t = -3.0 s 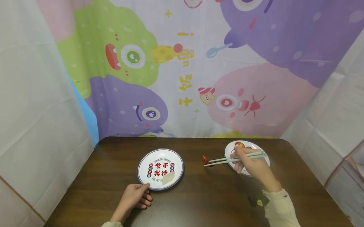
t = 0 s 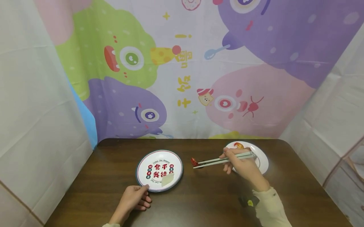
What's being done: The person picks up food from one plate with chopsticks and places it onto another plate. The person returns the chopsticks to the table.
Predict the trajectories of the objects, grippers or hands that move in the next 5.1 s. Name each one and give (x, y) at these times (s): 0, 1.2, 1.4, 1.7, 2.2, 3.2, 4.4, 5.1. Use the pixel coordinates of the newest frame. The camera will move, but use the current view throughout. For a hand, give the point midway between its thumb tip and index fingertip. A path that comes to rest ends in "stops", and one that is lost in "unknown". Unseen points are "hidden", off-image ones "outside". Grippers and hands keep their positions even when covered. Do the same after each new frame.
pale green chopsticks: (225, 161) (220, 160) (220, 161) (218, 161) (216, 161) (212, 162) (207, 163) (203, 163)
dark reddish-brown food piece: (195, 163) (192, 163) (191, 164) (189, 164) (188, 164) (183, 167) (179, 167) (176, 167)
right hand: (218, 152) (215, 152) (214, 153) (212, 154) (211, 154) (208, 154) (204, 154) (199, 156)

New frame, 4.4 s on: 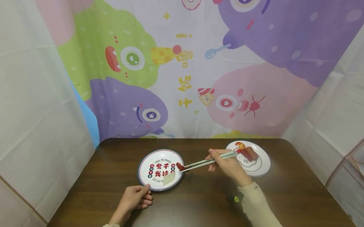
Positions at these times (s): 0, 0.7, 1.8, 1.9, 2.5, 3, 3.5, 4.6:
pale green chopsticks: (208, 162) (205, 162) (202, 162) (201, 162) (197, 163) (194, 164) (190, 167) (183, 170)
dark reddish-brown food piece: (180, 166) (177, 167) (174, 166) (173, 165) (170, 166) (168, 168) (165, 170) (158, 176)
right hand: (205, 154) (201, 156) (197, 156) (196, 156) (192, 157) (189, 160) (185, 163) (179, 167)

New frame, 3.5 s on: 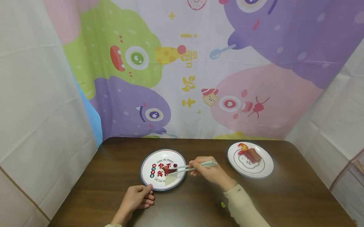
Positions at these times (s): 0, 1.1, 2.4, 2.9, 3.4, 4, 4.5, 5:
pale green chopsticks: (192, 167) (185, 171) (191, 170) (203, 165) (217, 162) (236, 158) (251, 156) (265, 157)
dark reddish-brown food piece: (167, 170) (160, 176) (159, 179) stops
right hand: (188, 163) (181, 167) (187, 164) (199, 159) (214, 155) (230, 152) (243, 150) (257, 151)

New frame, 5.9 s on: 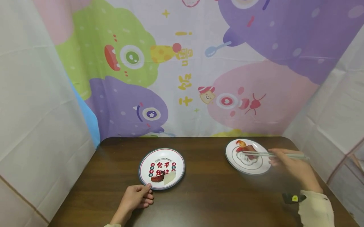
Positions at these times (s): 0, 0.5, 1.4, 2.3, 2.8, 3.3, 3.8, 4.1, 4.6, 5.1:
pale green chopsticks: (275, 155) (276, 156) (274, 157) (274, 157) (273, 156) (271, 157) (266, 156) (263, 157) (262, 156) (260, 157)
bright red food piece: (246, 150) (246, 150) (244, 151) (243, 150) (240, 150) (237, 151) (233, 152) (230, 153) stops
right hand: (266, 148) (267, 149) (265, 150) (268, 149) (266, 148) (263, 148) (260, 148) (256, 148) (255, 148) (254, 148)

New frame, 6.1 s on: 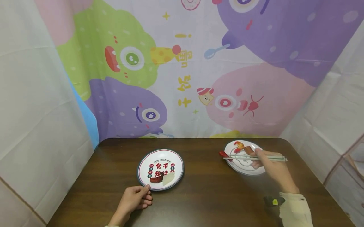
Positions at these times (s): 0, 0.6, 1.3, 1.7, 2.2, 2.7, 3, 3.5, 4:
pale green chopsticks: (255, 158) (251, 157) (244, 156) (243, 156) (240, 155) (235, 155) (232, 155) (229, 155) (226, 156)
bright red food piece: (224, 154) (220, 154) (213, 153) (212, 153) (209, 153) (205, 154) (203, 155) (200, 155) (197, 157)
right hand: (249, 150) (245, 150) (238, 149) (237, 149) (234, 149) (229, 149) (226, 149) (222, 149) (220, 150)

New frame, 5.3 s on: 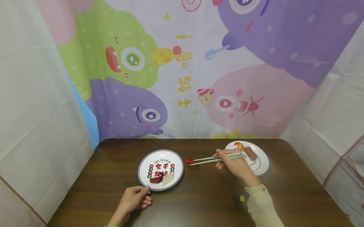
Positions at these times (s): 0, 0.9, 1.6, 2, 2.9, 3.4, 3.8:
pale green chopsticks: (217, 158) (209, 161) (206, 162) (205, 162) (202, 164) stops
bright red food piece: (189, 161) (182, 164) (179, 167) (178, 167) (176, 167) stops
right hand: (211, 152) (204, 155) (201, 157) (200, 157) (198, 157) stops

